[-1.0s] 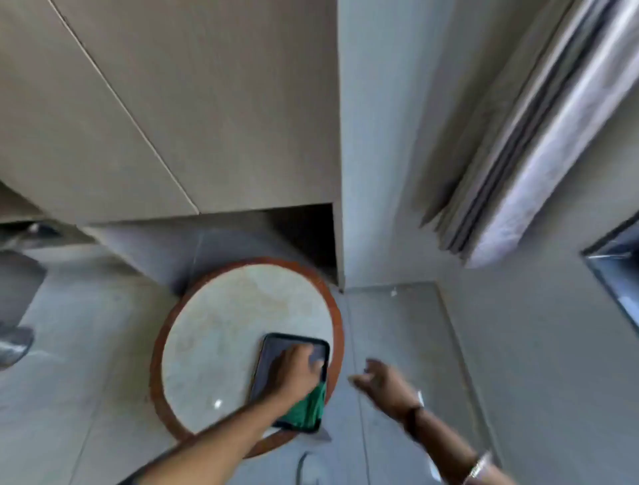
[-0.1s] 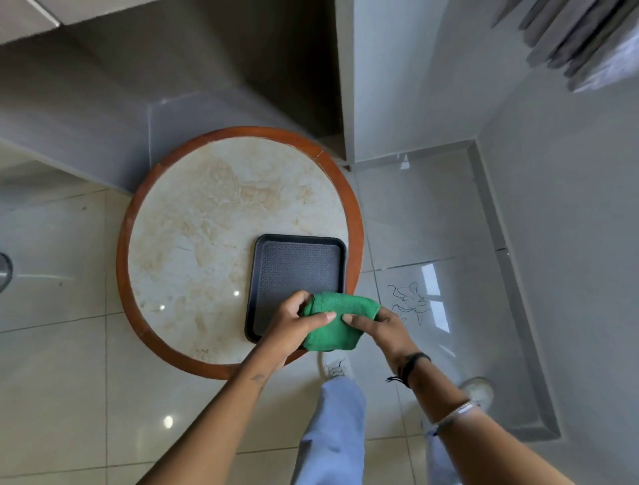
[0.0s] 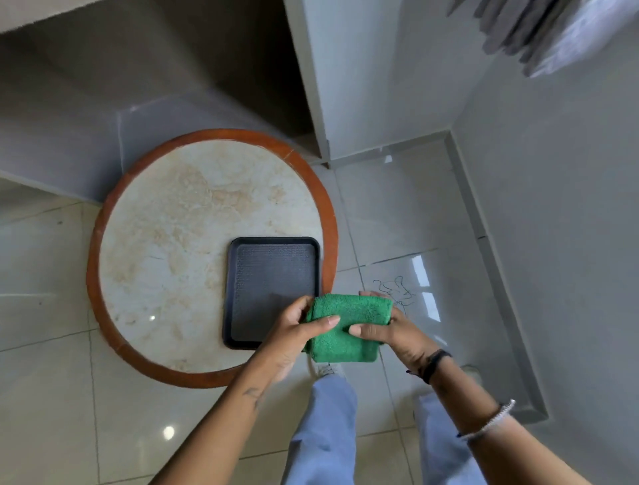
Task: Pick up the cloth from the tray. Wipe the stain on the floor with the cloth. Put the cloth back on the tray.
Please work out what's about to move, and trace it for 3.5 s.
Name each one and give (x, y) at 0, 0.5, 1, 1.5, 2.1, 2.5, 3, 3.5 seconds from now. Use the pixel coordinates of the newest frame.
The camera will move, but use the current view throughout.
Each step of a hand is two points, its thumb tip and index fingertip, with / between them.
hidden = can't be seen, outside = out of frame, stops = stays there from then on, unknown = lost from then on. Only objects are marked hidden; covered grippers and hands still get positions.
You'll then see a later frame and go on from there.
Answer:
green cloth: (346, 328) (425, 335) (403, 310) (413, 293) (393, 312) (388, 304) (388, 307) (405, 307)
left hand: (337, 320)/(333, 307) (406, 318)/(390, 315) (368, 324)/(354, 284) (369, 326)/(352, 283) (369, 325)/(354, 283) (370, 324)/(354, 282) (371, 324)/(354, 282) (353, 322)/(354, 284)
right hand: (350, 334)/(349, 307) (430, 338)/(429, 330) (384, 339)/(397, 317) (385, 320)/(399, 306) (395, 326)/(397, 309) (393, 328)/(392, 310) (395, 329)/(390, 313) (416, 324)/(412, 316)

